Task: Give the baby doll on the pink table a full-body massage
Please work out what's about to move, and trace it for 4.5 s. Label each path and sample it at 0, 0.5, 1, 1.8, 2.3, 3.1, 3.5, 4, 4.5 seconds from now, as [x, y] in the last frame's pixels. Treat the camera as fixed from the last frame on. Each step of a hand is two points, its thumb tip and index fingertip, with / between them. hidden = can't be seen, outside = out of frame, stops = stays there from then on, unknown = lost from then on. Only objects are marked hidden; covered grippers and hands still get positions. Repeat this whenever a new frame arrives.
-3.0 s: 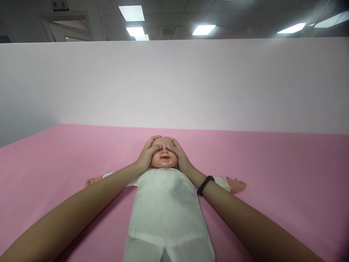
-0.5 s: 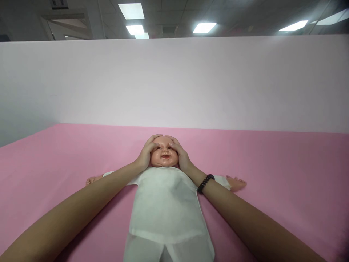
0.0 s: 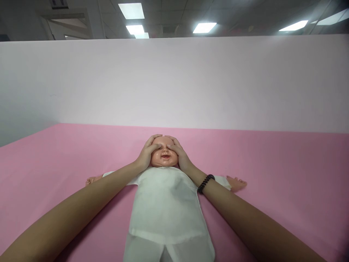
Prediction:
left hand: [162, 144]/[163, 137] [161, 144]/[163, 137] [161, 144]/[163, 137] [163, 144]/[162, 137] [160, 143]/[162, 137] [165, 166]/[163, 137] [165, 164]/[164, 137] [164, 163]/[163, 136] [166, 167]/[164, 137]
right hand: [167, 144]/[166, 138] [169, 142]/[166, 138] [169, 144]/[166, 139] [168, 145]/[166, 138] [169, 143]/[166, 138] [165, 165]/[166, 134] [165, 163]/[165, 135] [167, 163]/[165, 135] [167, 166]/[165, 136]

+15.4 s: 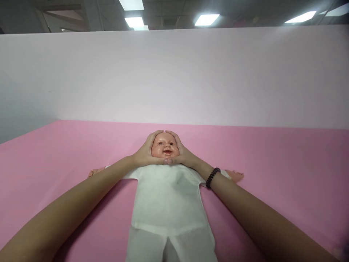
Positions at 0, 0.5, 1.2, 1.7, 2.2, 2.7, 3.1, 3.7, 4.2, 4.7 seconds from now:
left hand: [168, 163]/[164, 133] [168, 165]/[164, 132] [165, 181]/[167, 133] [166, 180]/[166, 133] [165, 180]/[166, 132] [165, 180]/[166, 133] [166, 173]/[165, 131] [166, 166]/[163, 132] [166, 165]/[163, 131] [164, 158]/[163, 132]
right hand: [166, 161]/[166, 132] [165, 165]/[166, 132] [165, 182]/[171, 132] [165, 181]/[171, 132] [165, 181]/[170, 132] [165, 181]/[170, 131] [164, 175]/[169, 131] [163, 164]/[168, 132] [163, 162]/[167, 133] [164, 160]/[167, 131]

